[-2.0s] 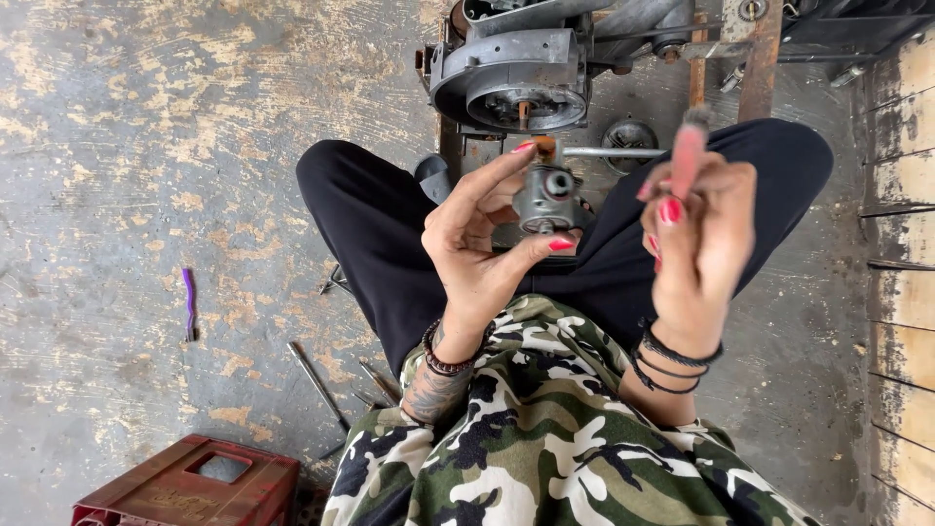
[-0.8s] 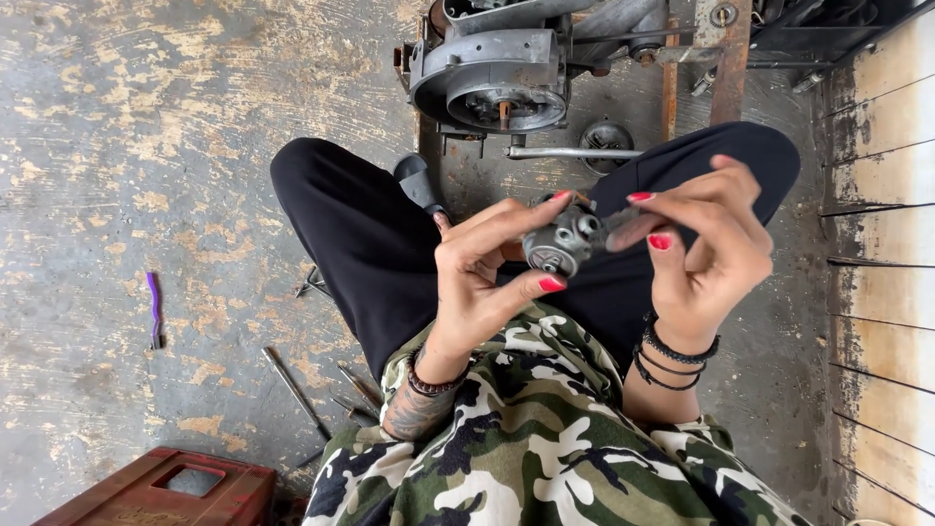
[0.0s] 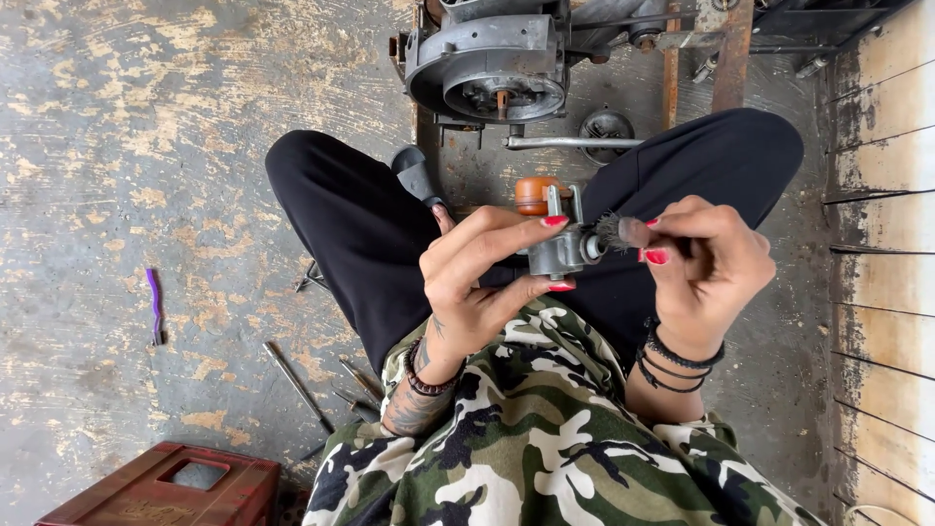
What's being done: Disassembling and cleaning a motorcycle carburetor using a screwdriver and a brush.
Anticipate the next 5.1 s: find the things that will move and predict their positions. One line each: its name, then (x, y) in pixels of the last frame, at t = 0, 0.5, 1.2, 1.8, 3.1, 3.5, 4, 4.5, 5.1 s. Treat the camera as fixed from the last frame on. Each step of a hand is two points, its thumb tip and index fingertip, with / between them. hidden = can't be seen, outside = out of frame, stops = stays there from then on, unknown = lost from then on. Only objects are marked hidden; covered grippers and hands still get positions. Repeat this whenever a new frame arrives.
gray carburetor cover with orange float: (560, 241) (561, 246) (542, 210) (548, 243) (533, 228) (526, 229) (500, 235) (519, 227) (505, 223)
red toothbrush with dirty bristles: (637, 234) (647, 256) (655, 217) (653, 226) (580, 276) (576, 278) (561, 274) (606, 262) (570, 272)
left hand: (555, 283)/(549, 223) (558, 275)/(559, 231) (547, 247)/(535, 231) (541, 284)/(524, 246) (535, 266)/(523, 265) (524, 275)/(501, 261) (516, 289)/(454, 252) (529, 268)/(470, 223) (525, 260)/(481, 200)
right hand: (656, 248)/(662, 235) (652, 261)/(663, 246) (660, 222)/(664, 206) (681, 233)/(674, 211) (588, 287)/(594, 295) (587, 289)/(593, 297) (567, 288)/(577, 290) (614, 267)/(612, 271) (577, 279)/(585, 283)

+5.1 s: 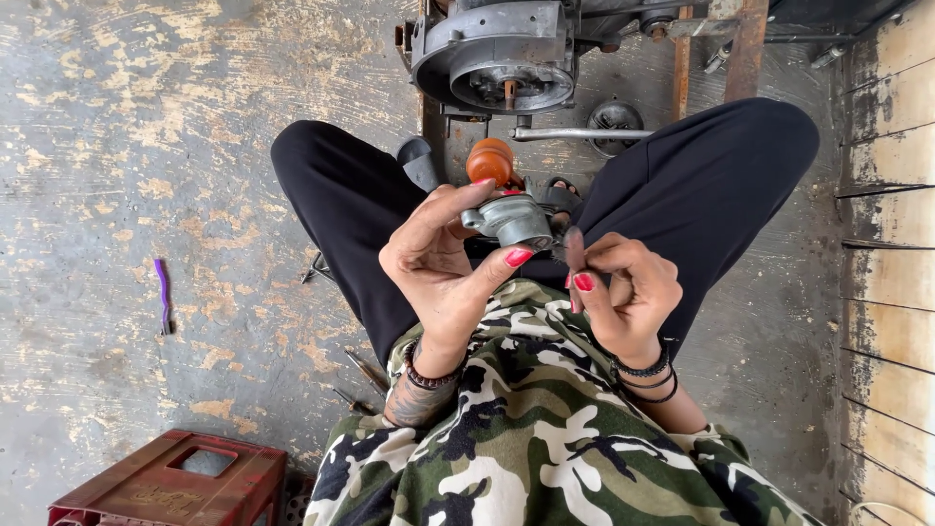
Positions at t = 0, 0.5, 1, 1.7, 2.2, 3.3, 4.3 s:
gray carburetor cover with orange float: (508, 213) (525, 213) (526, 217) (554, 235) (556, 234) (549, 233) (544, 225)
red toothbrush with dirty bristles: (574, 263) (564, 267) (573, 258) (650, 212) (656, 213) (623, 229) (589, 247)
left hand: (528, 251)/(483, 189) (541, 252)/(498, 182) (550, 264)/(489, 178) (581, 280)/(532, 183) (583, 263)/(544, 187) (563, 281)/(516, 174) (537, 260)/(492, 161)
right hand: (581, 270)/(589, 275) (572, 269)/(574, 277) (579, 263)/(583, 264) (659, 212)/(652, 190) (663, 220)/(662, 191) (635, 234)/(640, 225) (597, 252)/(598, 255)

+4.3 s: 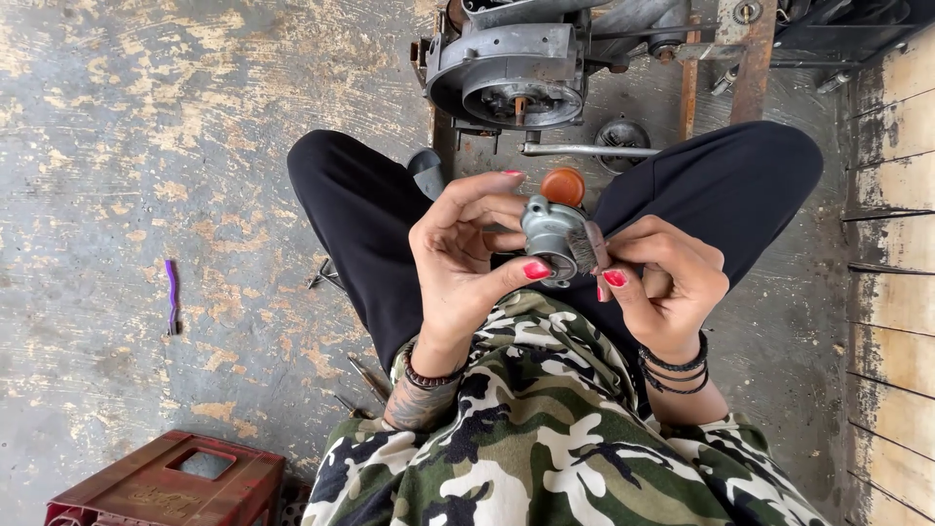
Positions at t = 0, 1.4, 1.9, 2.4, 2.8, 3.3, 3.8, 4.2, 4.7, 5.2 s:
gray carburetor cover with orange float: (557, 234) (547, 192) (540, 186) (571, 206) (564, 215) (563, 209) (529, 211) (536, 216) (553, 223) (549, 230)
red toothbrush with dirty bristles: (599, 257) (647, 422) (684, 333) (714, 258) (736, 206) (603, 265) (566, 279) (575, 287) (586, 277) (588, 273)
left hand: (549, 267)/(508, 170) (508, 182)/(531, 151) (508, 189)/(524, 193) (542, 213)/(567, 196) (538, 245)/(569, 167) (574, 260)/(547, 181) (534, 255)/(504, 178) (554, 253)/(519, 188) (562, 254)/(532, 210) (562, 269)/(524, 220)
right hand: (607, 262)/(608, 266) (585, 465)/(566, 406) unknown

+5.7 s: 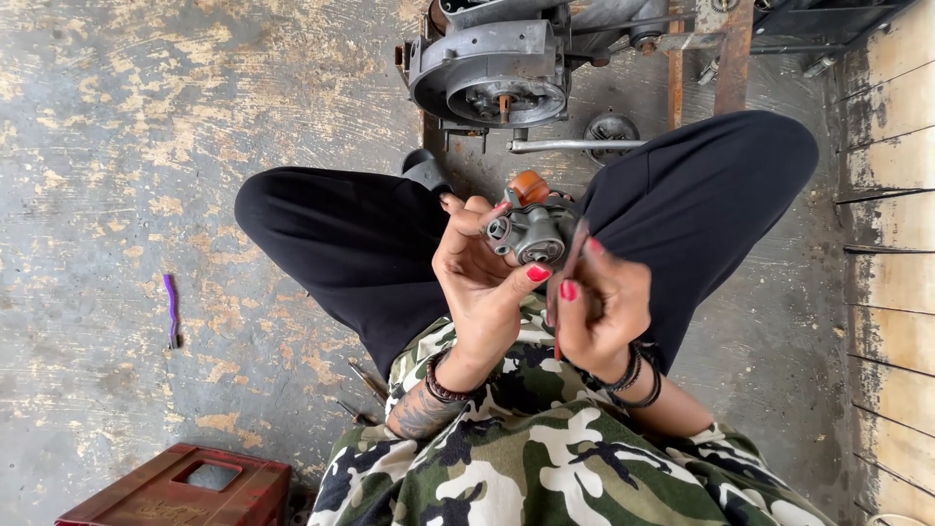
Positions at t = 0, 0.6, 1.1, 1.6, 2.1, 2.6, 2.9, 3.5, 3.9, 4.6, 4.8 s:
gray carburetor cover with orange float: (529, 231) (556, 236) (583, 249) (581, 251) (571, 244) (552, 231) (530, 213) (536, 219) (549, 234) (563, 245) (565, 246)
red toothbrush with dirty bristles: (564, 281) (595, 253) (619, 242) (617, 240) (608, 239) (589, 267) (552, 281) (575, 269) (593, 262) (628, 239) (629, 239)
left hand: (542, 264)/(502, 214) (564, 279)/(544, 211) (575, 285)/(556, 227) (564, 269)/(559, 213) (556, 261)/(544, 202) (532, 249)/(521, 182) (513, 238)/(502, 178) (541, 255)/(511, 182) (555, 275)/(519, 200) (555, 283)/(547, 226) (552, 285)/(542, 222)
right hand: (581, 280)/(599, 245) (614, 272)/(609, 251) (634, 261)/(631, 248) (633, 252)/(628, 244) (623, 254)/(627, 247) (597, 277)/(604, 259) (562, 292)/(576, 274) (589, 276)/(596, 259) (605, 272)/(614, 254) (644, 240)/(648, 237) (643, 240)/(645, 235)

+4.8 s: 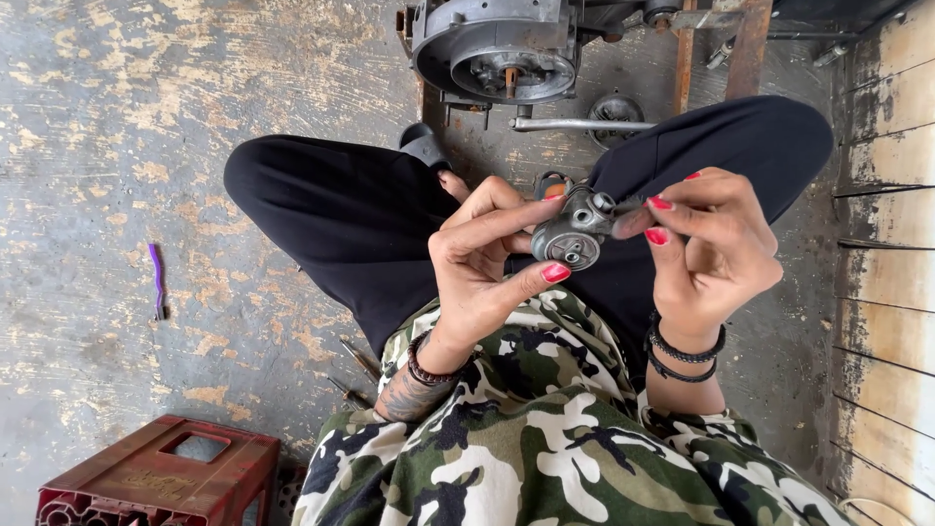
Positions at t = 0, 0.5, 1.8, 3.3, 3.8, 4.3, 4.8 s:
gray carburetor cover with orange float: (574, 226) (575, 229) (588, 210) (593, 242) (581, 257) (578, 276) (593, 253)
red toothbrush with dirty bristles: (640, 222) (638, 235) (650, 237) (666, 243) (655, 221) (661, 245) (704, 274)
left hand: (559, 267)/(551, 200) (562, 271)/(552, 203) (587, 250)/(573, 226) (582, 280)/(563, 230) (542, 270)/(536, 237) (534, 262)/(539, 247) (543, 247)/(564, 218)
right hand: (655, 223)/(657, 218) (661, 232)/(659, 222) (654, 252)/(667, 242) (671, 248)/(680, 228) (673, 232)/(672, 210) (669, 258)/(672, 236) (629, 266)/(637, 234)

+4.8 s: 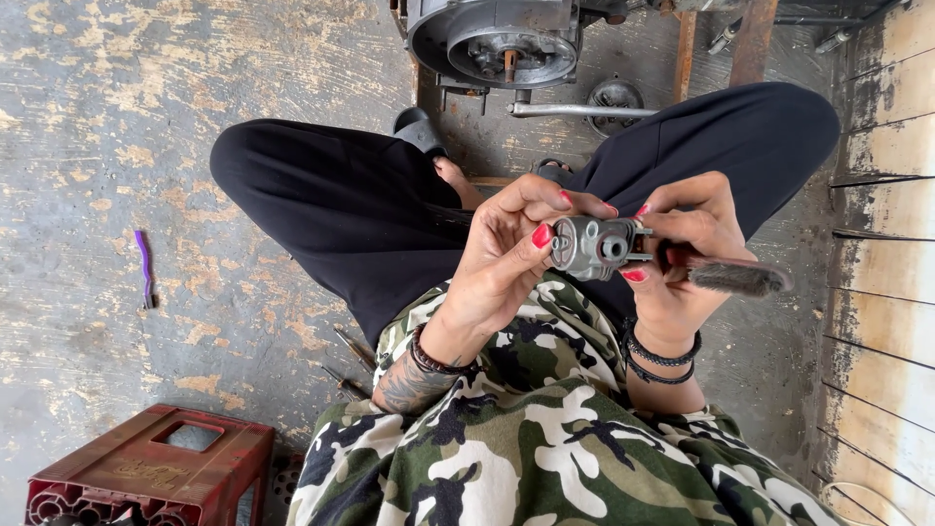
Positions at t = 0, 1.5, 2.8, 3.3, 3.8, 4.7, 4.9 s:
gray carburetor cover with orange float: (596, 247) (605, 231) (596, 240) (592, 244) (602, 248) (571, 205) (575, 209)
red toothbrush with dirty bristles: (710, 269) (722, 255) (722, 267) (714, 268) (731, 239) (663, 228) (671, 231)
left hand: (545, 240)/(567, 210) (617, 280)/(603, 199) (620, 289)/(617, 197) (616, 282)/(619, 204) (566, 259)/(616, 202) (571, 252)/(539, 178) (582, 257)/(553, 183)
right hand: (633, 260)/(641, 227) (658, 231)/(662, 232) (647, 245)/(652, 240) (641, 248)/(643, 243) (659, 232)/(646, 239) (578, 254)/(596, 207) (584, 243)/(601, 207)

